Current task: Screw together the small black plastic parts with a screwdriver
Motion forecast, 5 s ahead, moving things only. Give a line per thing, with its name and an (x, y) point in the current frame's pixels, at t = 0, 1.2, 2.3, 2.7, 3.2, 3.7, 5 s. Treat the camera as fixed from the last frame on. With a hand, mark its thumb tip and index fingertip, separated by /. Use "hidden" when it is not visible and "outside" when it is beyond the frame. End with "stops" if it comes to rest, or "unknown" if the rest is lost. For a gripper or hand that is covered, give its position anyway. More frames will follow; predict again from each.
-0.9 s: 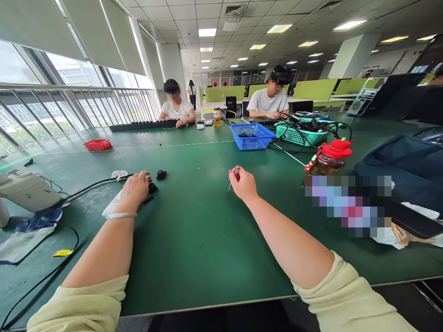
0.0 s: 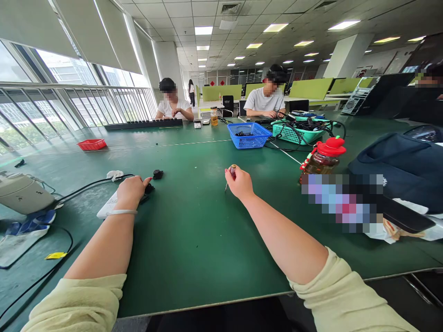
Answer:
left hand: (150, 178)/(143, 187) (150, 177)/(141, 186) (141, 179)/(145, 172) (141, 180)/(146, 178) (146, 184)/(148, 181) (146, 186)/(149, 183) (147, 182)/(149, 181)

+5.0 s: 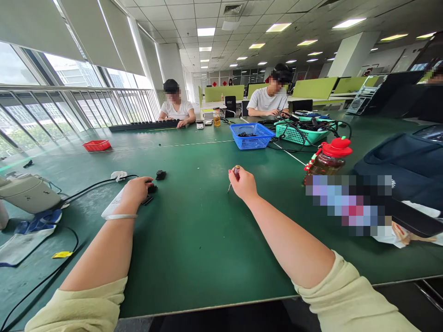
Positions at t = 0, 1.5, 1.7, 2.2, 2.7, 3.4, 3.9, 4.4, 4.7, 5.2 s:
small metal screwdriver: (233, 179) hidden hidden hidden (325, 280) (236, 184) (226, 187) (224, 201) stops
small black plastic assembly: (152, 189) (152, 188) (151, 190) (149, 190) (150, 189) (154, 189) (187, 190) (208, 199) stops
left hand: (150, 182)/(152, 181) (153, 189)/(147, 191) (157, 197)/(147, 198) (151, 203)/(149, 201) (148, 188)/(145, 175) (153, 194)/(154, 181) (186, 194)/(191, 188) (211, 203)/(214, 194) stops

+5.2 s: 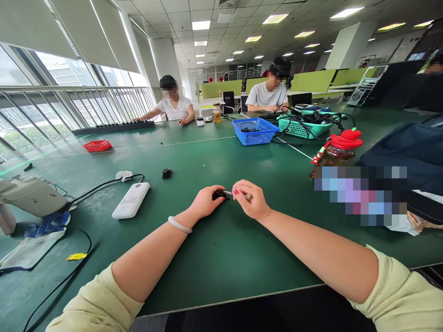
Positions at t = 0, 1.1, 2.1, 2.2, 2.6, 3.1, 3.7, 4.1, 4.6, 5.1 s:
small metal screwdriver: (237, 195) (230, 208) (235, 201) (232, 208) (244, 191) (235, 206) (234, 204) (229, 212) (246, 181) (227, 181)
left hand: (222, 198)/(226, 191) (221, 199)/(226, 191) (223, 200)/(226, 191) (222, 199)/(226, 190) (223, 199)/(226, 191) (222, 199)/(226, 191) (222, 199)/(226, 191) (221, 199)/(225, 190) (224, 201)/(219, 175) (223, 202)/(221, 176)
right hand: (236, 190)/(236, 201) (224, 214)/(234, 215) (231, 199)/(236, 208) (226, 210)/(234, 215) (244, 182)/(242, 197) (231, 210)/(237, 215) (230, 202)/(236, 211) (224, 216)/(232, 218) (248, 168)/(243, 185) (217, 174)/(226, 188)

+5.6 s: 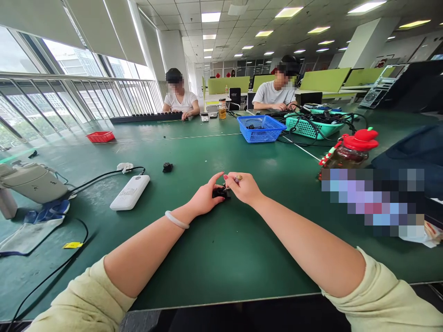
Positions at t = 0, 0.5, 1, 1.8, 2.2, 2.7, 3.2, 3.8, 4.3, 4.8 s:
small metal screwdriver: (231, 181) (242, 179) (233, 182) (241, 178) stops
small black plastic assembly: (221, 192) (222, 191) (221, 190) (221, 190) (222, 192) (169, 176) (162, 170) (154, 181) stops
left hand: (223, 199)/(223, 173) (223, 199)/(223, 173) (222, 197)/(226, 175) (215, 188)/(215, 193) (225, 196)/(230, 189) (169, 179)/(171, 173) (163, 174)/(166, 168) (148, 174)/(154, 168) (153, 174)/(156, 172) (155, 174)/(156, 172)
right hand: (225, 175)/(232, 188) (241, 160)/(240, 182) (225, 175)/(232, 190) (241, 164)/(240, 181) stops

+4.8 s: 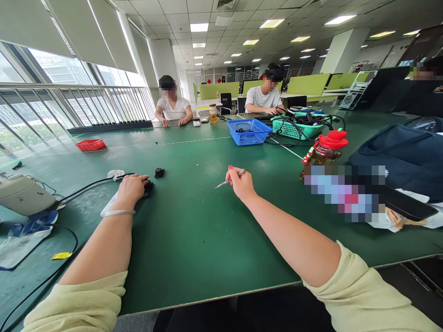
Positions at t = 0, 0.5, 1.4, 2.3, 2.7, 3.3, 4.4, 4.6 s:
small black plastic assembly: (148, 187) (149, 188) hidden (151, 183) (155, 183) stops
left hand: (146, 180)/(148, 178) (149, 181)/(149, 180) (152, 180)/(147, 181) (151, 186)/(154, 172) (157, 185)/(155, 171) (159, 185)/(157, 176) (156, 184)/(153, 174) (156, 182)/(152, 172)

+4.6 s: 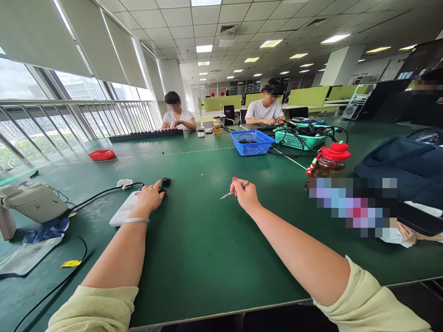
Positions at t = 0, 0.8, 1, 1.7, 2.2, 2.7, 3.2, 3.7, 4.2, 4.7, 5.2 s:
small metal screwdriver: (234, 191) (234, 191) (234, 190) (239, 186) (228, 196) (222, 204) (221, 207) (230, 196) (225, 201) (226, 201) (220, 212)
small black plastic assembly: (162, 190) (162, 192) (171, 191) (216, 200) (214, 199) stops
left hand: (163, 192)/(160, 181) (162, 195)/(160, 189) (172, 192)/(172, 189) (209, 204)/(221, 195) (213, 203)/(218, 187) (214, 204)/(217, 185) (215, 205)/(217, 187) stops
right hand: (233, 177)/(233, 194) (233, 177)/(233, 194) (231, 179)/(231, 194) (236, 173)/(238, 189) (220, 192)/(225, 201) (215, 203)/(220, 207) (211, 205)/(218, 209) (226, 184)/(227, 200) (218, 197)/(225, 208) (220, 196)/(226, 207) (210, 211)/(218, 214)

